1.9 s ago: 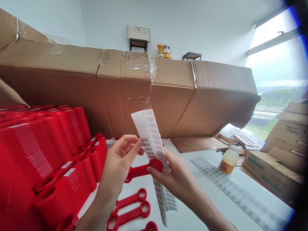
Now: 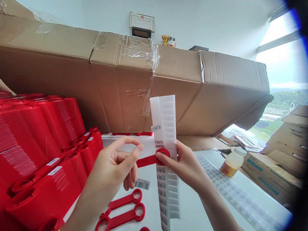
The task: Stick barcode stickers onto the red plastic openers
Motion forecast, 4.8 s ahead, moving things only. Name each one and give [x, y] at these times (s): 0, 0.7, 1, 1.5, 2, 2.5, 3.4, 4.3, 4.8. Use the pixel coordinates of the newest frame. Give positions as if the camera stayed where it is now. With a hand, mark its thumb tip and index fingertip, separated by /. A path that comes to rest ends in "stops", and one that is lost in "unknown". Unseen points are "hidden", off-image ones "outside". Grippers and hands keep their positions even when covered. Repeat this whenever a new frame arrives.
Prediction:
bunch of red plastic openers: [150, 160] [153, 156] [159, 152] [160, 154] [160, 153] [160, 154] [152, 144] [142, 148] [148, 150]
white barcode sticker sheet: [167, 160] [169, 161] [176, 158] [178, 155] [179, 154] [179, 154] [172, 149] [170, 149] [174, 141]
barcode sticker: hidden [145, 165] [152, 154] [152, 156] [153, 156] [153, 156] [149, 144] [140, 149] [150, 152]
barcode sticker: [156, 128] [136, 133] hidden hidden hidden hidden hidden [121, 122] [137, 132]
barcode sticker: [142, 184] [134, 206] [148, 198] [149, 199] [150, 198] [150, 197] [137, 168] hidden hidden
left hand: [144, 143]/[140, 147] [142, 146]/[139, 144] [152, 151]/[149, 165] [154, 153]/[150, 170] [154, 152]/[150, 170] [155, 152]/[149, 170] [138, 138]/[128, 146] [146, 147]/[115, 127] [145, 146]/[136, 138]
right hand: [156, 153]/[156, 147] [160, 147]/[159, 142] [167, 145]/[166, 141] [171, 147]/[169, 140] [172, 145]/[170, 140] [172, 146]/[170, 140] [166, 138]/[166, 137] [163, 147]/[161, 141] [169, 149]/[163, 140]

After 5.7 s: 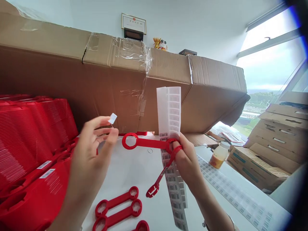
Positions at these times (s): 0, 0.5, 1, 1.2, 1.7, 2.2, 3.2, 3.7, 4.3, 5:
bunch of red plastic openers: [159, 153] [158, 160] [158, 161] [157, 161] [157, 161] [156, 160] [155, 151] [156, 149] [159, 159] [160, 167]
white barcode sticker sheet: [172, 148] [167, 147] [165, 147] [165, 146] [165, 147] [164, 148] [169, 144] [165, 152] [170, 146] [167, 148]
barcode sticker: [113, 119] [147, 156] [146, 156] [145, 155] [145, 155] [146, 154] [151, 145] [156, 145] hidden hidden
left hand: [117, 127]/[112, 120] [146, 146]/[138, 145] [146, 148]/[135, 143] [145, 145]/[134, 144] [145, 143]/[135, 143] [143, 145]/[126, 139] unknown
right hand: [172, 143]/[167, 146] [169, 148]/[162, 152] [168, 149]/[162, 155] [167, 150]/[161, 155] [167, 150]/[161, 156] [166, 150]/[158, 152] [169, 143]/[163, 145] [164, 136]/[158, 138] [170, 144]/[163, 145] [168, 149]/[159, 152]

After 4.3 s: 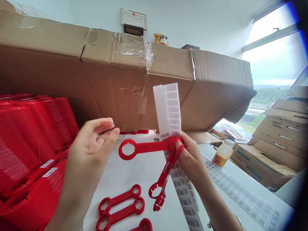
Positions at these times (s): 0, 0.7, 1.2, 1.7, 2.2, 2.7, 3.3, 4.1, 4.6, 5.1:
bunch of red plastic openers: [161, 157] [162, 166] [162, 166] [162, 166] [159, 160] [158, 160] [160, 157] [161, 166] [150, 176] [148, 177]
white barcode sticker sheet: [172, 144] [169, 146] [169, 146] [168, 146] [169, 143] [168, 144] [170, 147] [165, 149] [154, 155] [151, 153]
barcode sticker: hidden [147, 159] [147, 158] [146, 158] [150, 148] [147, 146] [156, 151] [162, 178] [147, 187] hidden
left hand: [119, 126]/[115, 124] [146, 154]/[132, 152] [147, 153]/[133, 150] [144, 154]/[133, 149] [147, 142]/[129, 132] [134, 136]/[128, 134] [128, 143]/[125, 139] [126, 144]/[122, 144] [141, 148]/[141, 153] [140, 147]/[141, 153]
right hand: [173, 142]/[166, 143] [170, 148]/[162, 151] [170, 148]/[163, 154] [170, 150]/[162, 155] [171, 145]/[163, 148] [169, 144]/[161, 147] [170, 139]/[164, 141] [166, 148]/[156, 147] [156, 162]/[150, 160] [155, 166]/[149, 162]

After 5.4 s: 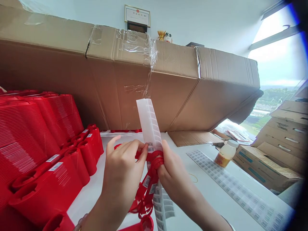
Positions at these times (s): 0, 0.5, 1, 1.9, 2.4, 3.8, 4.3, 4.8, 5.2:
bunch of red plastic openers: [152, 175] [152, 171] [151, 172] [161, 172] [162, 175] [162, 167] [160, 169] [161, 161] [168, 156]
white barcode sticker sheet: [155, 151] [158, 151] [156, 152] [166, 149] [168, 148] [171, 147] [171, 147] [171, 144] [175, 139]
barcode sticker: hidden hidden hidden [143, 149] [148, 154] [151, 145] [147, 149] [150, 145] [162, 146]
barcode sticker: hidden hidden hidden [135, 185] [141, 186] [100, 111] [121, 119] [127, 123] [140, 133]
left hand: [144, 146]/[145, 154] [143, 140]/[141, 142] [142, 146]/[144, 149] [143, 142]/[137, 153] [150, 147]/[141, 160] [141, 139]/[107, 129] [157, 146]/[130, 138] [137, 137]/[116, 129] [137, 146]/[123, 131]
right hand: [161, 164]/[154, 158] [161, 156]/[155, 151] [162, 162]/[153, 152] [166, 148]/[156, 139] [170, 153]/[158, 143] [170, 144]/[162, 138] [168, 150]/[161, 143] [170, 141]/[162, 135] [174, 134]/[172, 134]

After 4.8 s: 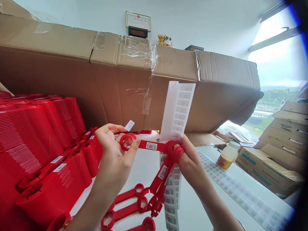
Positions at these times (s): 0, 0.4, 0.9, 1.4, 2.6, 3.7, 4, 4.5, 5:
bunch of red plastic openers: [163, 162] [169, 157] [170, 161] [171, 161] [165, 175] [164, 178] [164, 178] [159, 171] [162, 169]
white barcode sticker sheet: [172, 146] [176, 141] [173, 144] [172, 144] [168, 152] [166, 153] [166, 152] [164, 151] [167, 149]
barcode sticker: [151, 146] [163, 148] [164, 155] [165, 157] hidden hidden hidden hidden hidden
barcode sticker: [129, 125] [142, 135] [142, 134] [141, 127] [149, 154] [148, 158] [149, 159] [148, 150] [149, 149]
left hand: [139, 138]/[118, 131] [139, 147]/[126, 133] [145, 159]/[125, 131] [152, 170]/[132, 134] [148, 152]/[144, 156] [149, 150]/[148, 158] [148, 152]/[146, 161] [146, 143]/[132, 134] [143, 140]/[134, 143]
right hand: [171, 143]/[163, 136] [175, 136]/[173, 136] [173, 136]/[171, 137] [172, 137]/[169, 138] [172, 150]/[164, 150] [170, 154]/[162, 155] [170, 153]/[162, 153] [169, 148]/[162, 148] [172, 146]/[165, 146]

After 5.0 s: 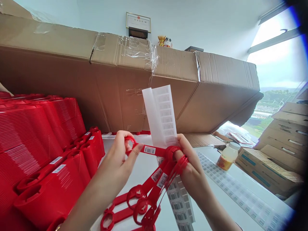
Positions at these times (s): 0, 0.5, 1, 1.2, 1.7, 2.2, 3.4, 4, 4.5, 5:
bunch of red plastic openers: [162, 170] [167, 163] [164, 165] [166, 163] [172, 169] [170, 162] [167, 163] [167, 172] [167, 176] [168, 177]
barcode sticker: [150, 150] [159, 152] [153, 151] [155, 149] hidden hidden hidden hidden hidden hidden
barcode sticker: hidden hidden hidden hidden hidden hidden hidden [150, 181] [147, 187] [147, 188]
left hand: [144, 141]/[134, 143] [139, 139]/[138, 148] [147, 143]/[133, 141] [134, 133]/[130, 140] [139, 165]/[129, 150] [150, 154]/[146, 153] [164, 160]/[160, 167] [151, 149]/[146, 160] [152, 151]/[148, 163] [152, 151]/[146, 166]
right hand: [173, 147]/[166, 147] [175, 143]/[169, 139] [175, 146]/[169, 149] [176, 144]/[170, 142] [176, 144]/[170, 144] [182, 139]/[173, 141] [177, 150]/[172, 147] [172, 150]/[166, 148] [173, 155]/[166, 151] [173, 158]/[166, 151]

